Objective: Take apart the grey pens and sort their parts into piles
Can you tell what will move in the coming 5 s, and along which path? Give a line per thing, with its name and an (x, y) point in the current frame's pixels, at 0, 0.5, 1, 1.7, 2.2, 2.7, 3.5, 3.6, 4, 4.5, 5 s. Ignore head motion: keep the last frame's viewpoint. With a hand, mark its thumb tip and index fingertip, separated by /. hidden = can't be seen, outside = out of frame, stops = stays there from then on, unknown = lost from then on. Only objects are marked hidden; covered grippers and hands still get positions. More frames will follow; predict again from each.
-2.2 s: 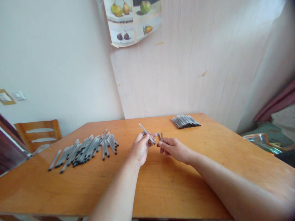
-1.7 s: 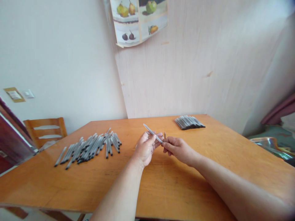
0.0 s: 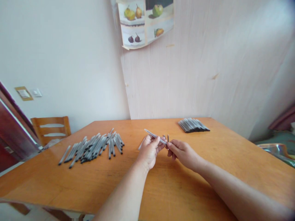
grey pen barrel: (156, 137) (156, 137) (155, 138) (147, 137) (149, 138) (153, 137) (131, 133) (132, 133) (136, 139) (138, 141) (142, 143)
left hand: (160, 137)/(157, 138) (160, 137)/(157, 139) (159, 137)/(156, 139) (151, 136)/(149, 137) (152, 136)/(151, 137) (158, 137)/(155, 138) (135, 135)/(135, 135) (135, 136)/(135, 135) (137, 143)/(137, 140) (139, 144)/(139, 142) (140, 144)/(140, 144)
right hand: (167, 145)/(169, 150) (167, 146)/(169, 148) (167, 147)/(169, 148) (179, 143)/(180, 144) (179, 143)/(179, 145) (169, 147)/(172, 152) (174, 144)/(177, 148) (174, 144)/(177, 148) (170, 146)/(174, 150) (171, 146)/(173, 150) (176, 141)/(177, 144)

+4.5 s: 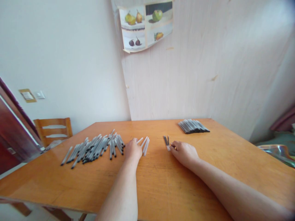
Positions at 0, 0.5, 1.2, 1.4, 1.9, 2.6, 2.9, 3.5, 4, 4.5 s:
grey pen barrel: hidden hidden hidden hidden hidden hidden hidden (132, 142) (151, 130) (171, 143)
left hand: (139, 145)/(139, 143) (140, 145)/(140, 145) (139, 140)/(133, 140) (138, 140)/(133, 142) (138, 141)/(132, 144) (137, 142)/(132, 146) (135, 143)/(132, 146) (129, 148)/(129, 145) (145, 139)/(144, 136) (169, 148)/(169, 148)
right hand: (171, 147)/(173, 151) (176, 142)/(176, 145) (177, 141)/(178, 146) (177, 141)/(178, 146) (177, 141)/(177, 146) (177, 141)/(177, 145) (177, 141)/(177, 145) (175, 142)/(175, 146) (175, 139)/(173, 141) (179, 133)/(176, 138)

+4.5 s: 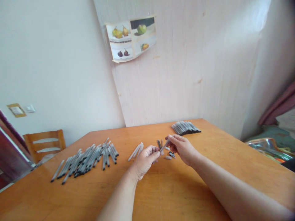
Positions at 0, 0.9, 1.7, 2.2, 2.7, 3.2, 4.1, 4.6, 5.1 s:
grey pen barrel: (163, 148) (155, 150) (151, 147) (151, 147) (151, 145) (148, 149) (155, 149) (155, 148) (154, 146)
left hand: (160, 153)/(161, 153) (145, 142)/(148, 140) (145, 141)/(145, 142) (143, 142)/(143, 142) (143, 137)/(143, 138) (141, 142)/(143, 145) (130, 147)/(128, 147) (129, 150)/(129, 154) (143, 144)/(146, 145)
right hand: (169, 137)/(167, 142) (159, 150)/(158, 159) (155, 152)/(159, 158) (154, 152)/(159, 157) (156, 147)/(155, 156) (153, 150)/(153, 161) (158, 154)/(160, 159) (159, 153)/(160, 158) (158, 151)/(158, 156)

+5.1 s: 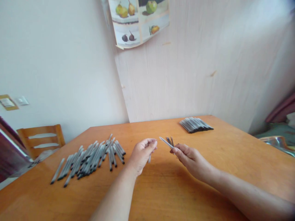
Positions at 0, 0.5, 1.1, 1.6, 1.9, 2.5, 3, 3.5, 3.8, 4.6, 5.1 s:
grey pen barrel: (169, 144) (158, 143) (158, 143) (157, 143) (158, 144) (158, 144) (158, 145) (156, 146) (151, 144) (150, 144) (154, 144)
small pen tip: hidden hidden hidden hidden hidden hidden hidden (172, 154) (173, 153) (181, 152) hidden
left hand: (157, 143)/(158, 144) (158, 142)/(159, 143) (159, 141)/(159, 144) (158, 142)/(157, 144) (158, 142)/(158, 144) (157, 142)/(158, 144) (158, 142)/(158, 145) (157, 142)/(156, 145) (151, 140)/(152, 143) (151, 140)/(151, 143) (156, 141)/(156, 144)
right hand: (175, 151)/(173, 156) (176, 146)/(173, 156) (173, 152)/(174, 160) (173, 152)/(174, 159) (173, 152)/(174, 159) (173, 152)/(174, 157) (172, 154)/(174, 158) (172, 156)/(173, 157) (174, 155)/(174, 156) (183, 152)/(183, 153) (173, 153)/(174, 157)

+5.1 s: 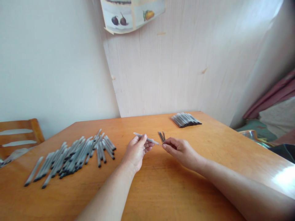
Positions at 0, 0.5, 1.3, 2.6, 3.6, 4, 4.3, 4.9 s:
grey pen barrel: (146, 139) (124, 132) (123, 137) (127, 143) (131, 144) stops
grey pen: hidden hidden hidden hidden hidden hidden (117, 138) (134, 128)
thin black ink refill: hidden (158, 138) (167, 138) (162, 138) hidden hidden hidden hidden
left hand: (148, 136)/(148, 138) (126, 131)/(127, 132) (126, 134)/(127, 136) (129, 144)/(128, 146) (126, 139)/(127, 140) (119, 145)/(117, 143) (119, 146)/(120, 143) (128, 137)/(130, 130)
right hand: (165, 146)/(165, 150) (171, 144)/(171, 148) (173, 142)/(175, 145) (171, 142)/(174, 146) (173, 140)/(175, 145) (172, 141)/(175, 145) (173, 141)/(175, 146) (173, 137)/(171, 139)

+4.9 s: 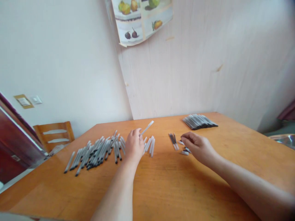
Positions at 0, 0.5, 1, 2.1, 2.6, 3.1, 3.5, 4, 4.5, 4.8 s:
grey pen: (146, 130) (173, 143) (177, 143) (153, 139) (153, 138) (161, 139) stops
left hand: (140, 137)/(141, 131) (170, 148)/(170, 140) (176, 147)/(177, 151) (155, 138)/(155, 138) (155, 137)/(154, 137) (162, 139)/(161, 138) (164, 140)/(163, 139) stops
right hand: (183, 139)/(182, 141) (185, 133)/(182, 140) (185, 133)/(182, 140) (193, 143)/(193, 143) (192, 143)/(195, 144) (177, 147)/(177, 154) stops

